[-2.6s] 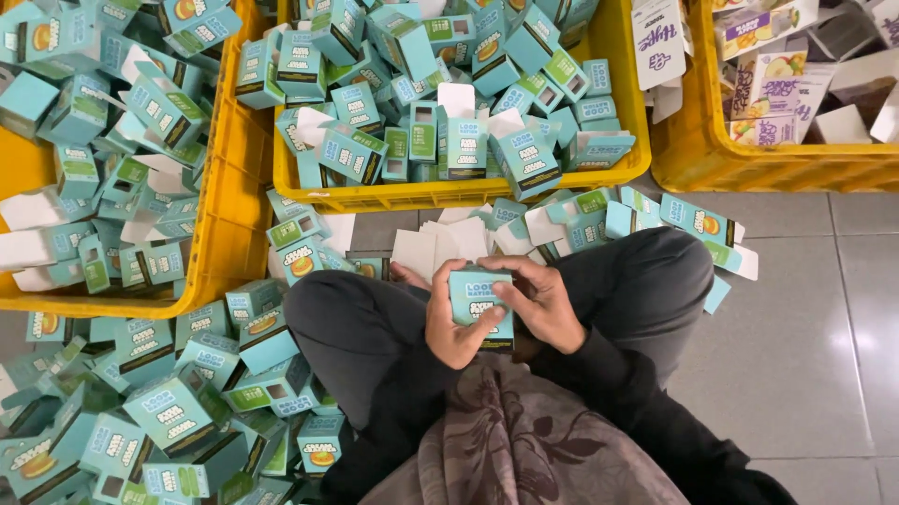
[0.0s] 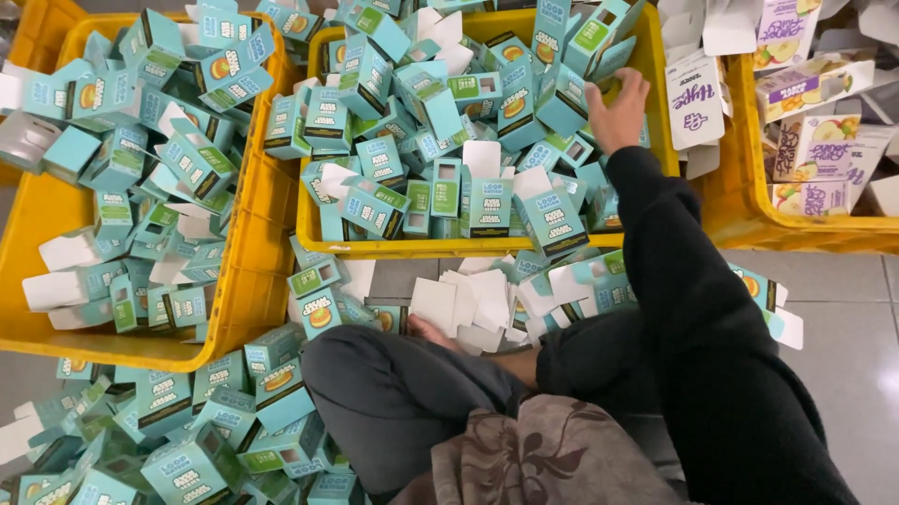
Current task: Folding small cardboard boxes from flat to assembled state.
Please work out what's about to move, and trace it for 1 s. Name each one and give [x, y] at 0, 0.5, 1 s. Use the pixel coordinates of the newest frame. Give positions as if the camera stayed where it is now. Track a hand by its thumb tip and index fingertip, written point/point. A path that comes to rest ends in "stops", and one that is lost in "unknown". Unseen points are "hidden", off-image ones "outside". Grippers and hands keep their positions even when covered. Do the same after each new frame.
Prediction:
teal cardboard box: [565, 95] [565, 95] [563, 77]
right hand: [590, 88]/[617, 72] [630, 69]/[652, 68] [535, 111]/[576, 75]

